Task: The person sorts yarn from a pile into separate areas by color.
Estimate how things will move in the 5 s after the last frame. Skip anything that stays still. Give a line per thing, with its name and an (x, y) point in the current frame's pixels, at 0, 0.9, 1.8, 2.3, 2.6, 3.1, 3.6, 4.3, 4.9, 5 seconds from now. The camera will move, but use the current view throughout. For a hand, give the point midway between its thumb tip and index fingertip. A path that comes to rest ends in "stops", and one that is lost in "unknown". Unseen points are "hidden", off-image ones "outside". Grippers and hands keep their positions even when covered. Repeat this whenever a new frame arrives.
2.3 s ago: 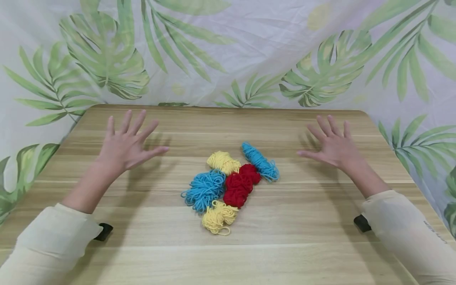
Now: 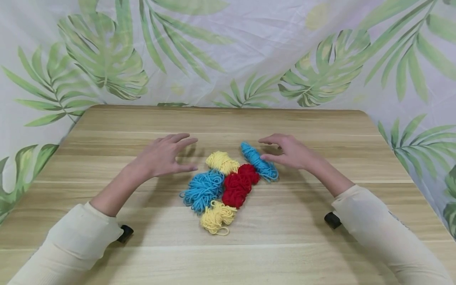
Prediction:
narrow wound blue yarn skein: (259, 162) (259, 162) (258, 161) (267, 158) (273, 155) (282, 152) (294, 147) (314, 144) (328, 148) (330, 149)
left hand: (189, 152) (197, 157) (203, 162) (202, 172) (203, 178) (204, 183) (204, 183) (203, 184) (200, 180) (200, 180)
right hand: (252, 149) (244, 157) (251, 157) (258, 152) (265, 151) (274, 147) (286, 143) (304, 140) (318, 143) (318, 144)

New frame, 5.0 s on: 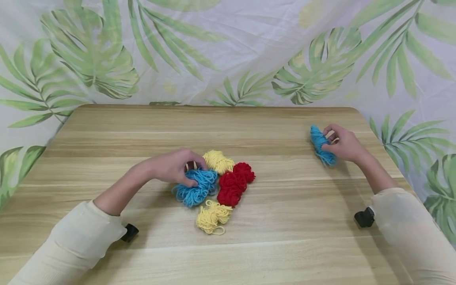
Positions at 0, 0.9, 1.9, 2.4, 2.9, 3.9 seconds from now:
loose blue yarn bundle: (196, 187) (194, 180) (223, 164) (238, 158) (248, 154) (264, 153)
left hand: (195, 180) (191, 172) (217, 156) (232, 150) (240, 147) (256, 147)

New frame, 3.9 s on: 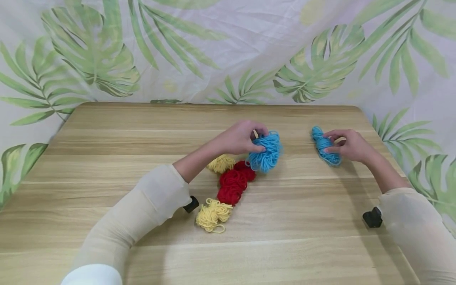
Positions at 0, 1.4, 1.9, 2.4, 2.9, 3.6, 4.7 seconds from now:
loose blue yarn bundle: (264, 152) (281, 153) (284, 154) (287, 154) (289, 154) (297, 154) (307, 152)
left hand: (257, 146) (273, 143) (276, 145) (280, 144) (283, 145) (291, 146) (298, 143)

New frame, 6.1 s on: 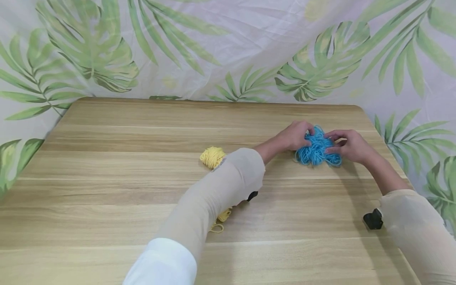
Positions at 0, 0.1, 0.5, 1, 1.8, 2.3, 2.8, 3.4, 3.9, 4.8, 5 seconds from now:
left hand: (302, 140) (302, 140) (302, 141) (295, 139) (283, 137) (264, 137) (249, 141) (232, 149) (222, 153) (229, 175) (230, 174)
right hand: (314, 144) (314, 144) (314, 144) (314, 144) (313, 145) (314, 144) (316, 139) (314, 133) (306, 133) (291, 138) (290, 139)

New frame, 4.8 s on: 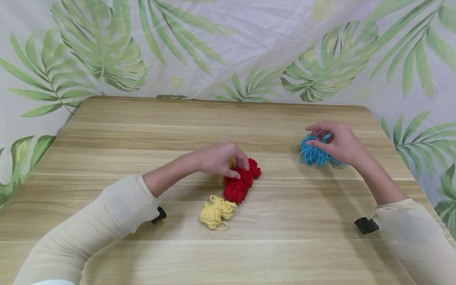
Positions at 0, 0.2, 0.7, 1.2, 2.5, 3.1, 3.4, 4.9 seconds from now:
larger red yarn bundle: (237, 186) (237, 185) (240, 181) (241, 168) (227, 132) (217, 122) stops
left hand: (234, 174) (235, 172) (235, 167) (233, 154) (216, 122) (207, 112) (205, 111) (208, 116)
right hand: (297, 138) (296, 138) (290, 141) (280, 145) (260, 153) (254, 155) (251, 156) (243, 165)

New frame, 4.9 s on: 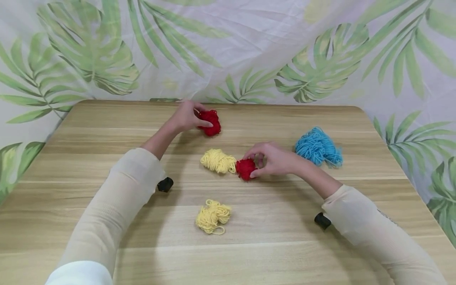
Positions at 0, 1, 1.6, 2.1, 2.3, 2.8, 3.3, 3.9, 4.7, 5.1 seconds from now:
small red yarn ball: (246, 169) (250, 165) (252, 153) (249, 144) (248, 142) (246, 138) (244, 132) (239, 130) (235, 126) (236, 125)
right hand: (239, 168) (244, 165) (245, 154) (242, 146) (242, 143) (239, 138) (237, 134) (232, 131) (228, 127) (228, 126)

